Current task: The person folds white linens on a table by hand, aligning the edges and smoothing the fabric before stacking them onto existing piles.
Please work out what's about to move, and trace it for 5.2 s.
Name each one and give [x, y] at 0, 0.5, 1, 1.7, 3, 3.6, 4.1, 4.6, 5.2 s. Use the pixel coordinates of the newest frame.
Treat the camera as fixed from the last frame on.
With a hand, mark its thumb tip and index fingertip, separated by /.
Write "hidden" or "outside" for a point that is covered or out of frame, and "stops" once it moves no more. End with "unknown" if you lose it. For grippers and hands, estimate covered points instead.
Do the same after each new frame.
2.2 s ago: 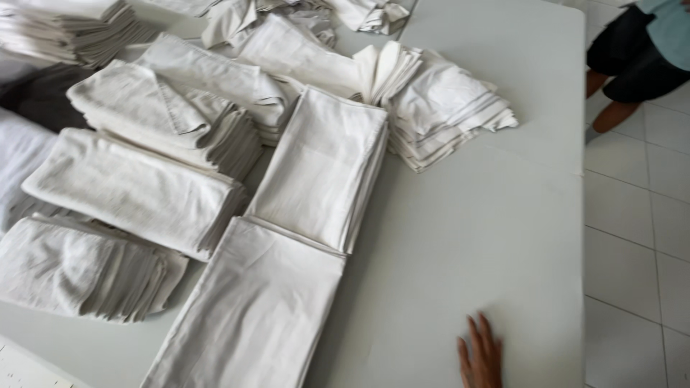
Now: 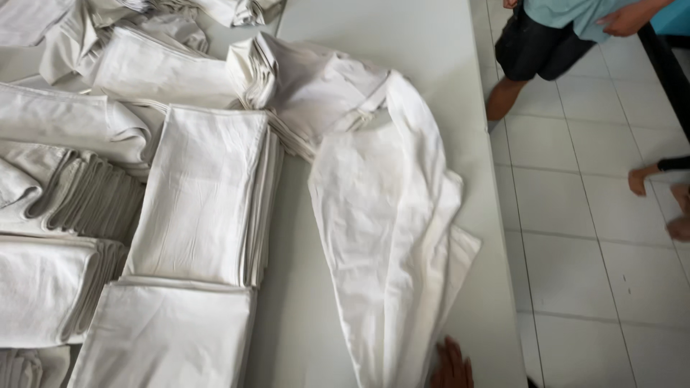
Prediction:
wrinkled white pillowcase: hidden [384, 289] [391, 341] [399, 341] [396, 349] [395, 366] [396, 374] [396, 381] outside
right hand: [440, 370]/[440, 349] [441, 375]/[466, 359] unknown

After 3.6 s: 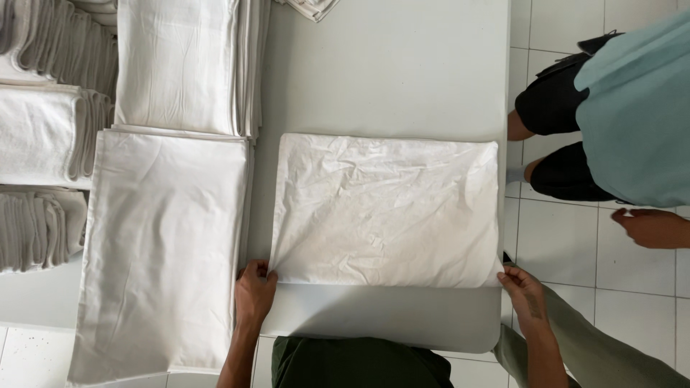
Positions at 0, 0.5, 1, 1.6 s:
wrinkled white pillowcase: [386, 212] [386, 219] [386, 223] [390, 235]
left hand: [274, 281]/[270, 273] [277, 262]/[272, 264] [287, 242]/[277, 238] [306, 262]/[284, 240]
right hand: [501, 281]/[502, 277] [498, 277]/[498, 282] [489, 253]/[498, 254] [491, 267]/[499, 263]

